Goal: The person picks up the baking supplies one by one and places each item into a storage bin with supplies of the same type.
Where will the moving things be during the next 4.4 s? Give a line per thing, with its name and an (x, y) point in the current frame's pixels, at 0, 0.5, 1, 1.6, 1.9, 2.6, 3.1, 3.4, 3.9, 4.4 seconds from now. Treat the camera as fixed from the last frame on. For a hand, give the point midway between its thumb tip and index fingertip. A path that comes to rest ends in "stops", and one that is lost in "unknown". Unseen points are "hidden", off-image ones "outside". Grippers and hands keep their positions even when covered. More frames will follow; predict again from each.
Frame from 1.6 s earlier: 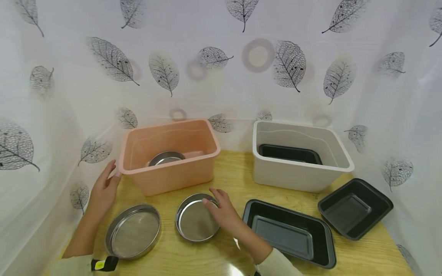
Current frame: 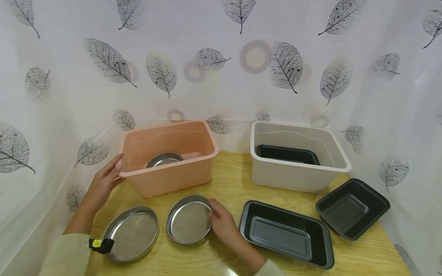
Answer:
small round metal sieve: (190, 220) (189, 219) (188, 216) (191, 198) (192, 180) (189, 150) (178, 142) (171, 142) (168, 143) (172, 147)
right hand: (208, 207) (205, 211) (206, 208) (210, 192) (212, 175) (208, 146) (194, 136) (187, 135) (181, 134) (183, 138)

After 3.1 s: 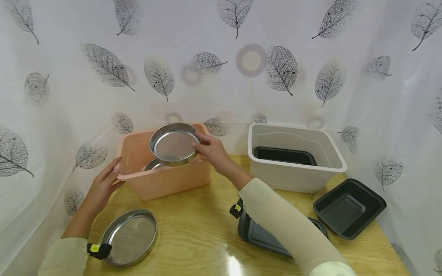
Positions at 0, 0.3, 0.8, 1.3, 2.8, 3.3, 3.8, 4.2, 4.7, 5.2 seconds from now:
small round metal sieve: (175, 144) (169, 144) (166, 145) (170, 149) (163, 161) stops
right hand: (192, 138) (184, 137) (179, 137) (181, 140) (175, 143) (170, 149) (167, 173) (170, 188) (165, 205) (150, 218)

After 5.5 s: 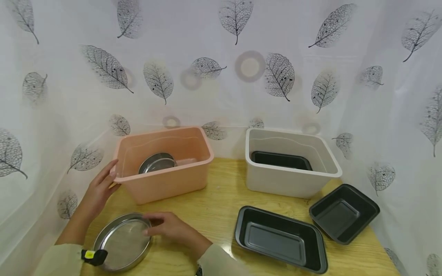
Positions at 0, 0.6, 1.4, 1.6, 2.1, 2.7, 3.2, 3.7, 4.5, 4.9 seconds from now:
large round metal sieve: (123, 242) (124, 242) (132, 235) (134, 234) (144, 223) (149, 210) (145, 193) (147, 175) (149, 152) (152, 148)
right hand: (141, 225) (141, 228) (149, 222) (151, 221) (162, 213) (169, 200) (169, 183) (169, 166) (168, 144) (169, 141)

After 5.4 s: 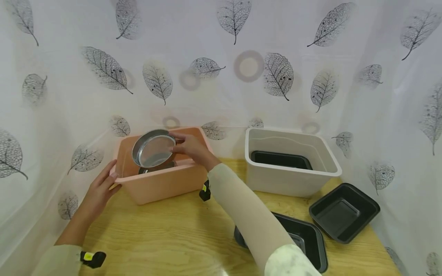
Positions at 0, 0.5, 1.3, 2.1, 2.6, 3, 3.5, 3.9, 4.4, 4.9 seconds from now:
large round metal sieve: (154, 150) (158, 156) (155, 163) stops
left hand: (115, 166) (115, 166) (115, 166) (114, 165) (110, 166) (106, 169) (103, 175) (127, 181) (178, 195) (213, 206)
right hand: (168, 141) (168, 146) (169, 146) (172, 141) (180, 137) (191, 134) (213, 133) (238, 134) (278, 141) (321, 147)

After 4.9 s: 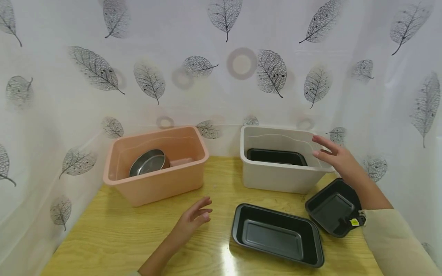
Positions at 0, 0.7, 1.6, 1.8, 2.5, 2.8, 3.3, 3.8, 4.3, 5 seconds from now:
long black loaf pan: (277, 235) (277, 235) (277, 235) (277, 235) (272, 230) (269, 222) (268, 202) (272, 175) (275, 157) (279, 145)
left hand: (209, 206) (231, 216) (241, 221) (240, 221) (235, 218) (231, 211) (227, 193) (228, 170) (234, 153) (243, 140)
right hand: (315, 144) (330, 157) stops

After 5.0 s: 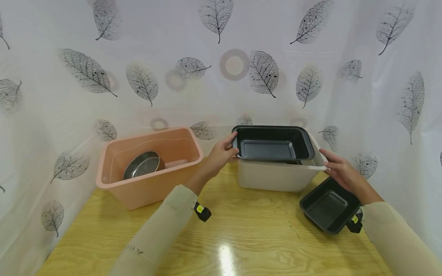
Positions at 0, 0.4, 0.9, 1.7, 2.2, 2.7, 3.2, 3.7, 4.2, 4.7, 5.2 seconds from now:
long black loaf pan: (272, 144) (274, 142) (275, 147) (272, 151) (272, 154) stops
left hand: (237, 140) (244, 135) (254, 136) (257, 140) (256, 138) (259, 135) (266, 141) (275, 160) (285, 186) (299, 205) (309, 205)

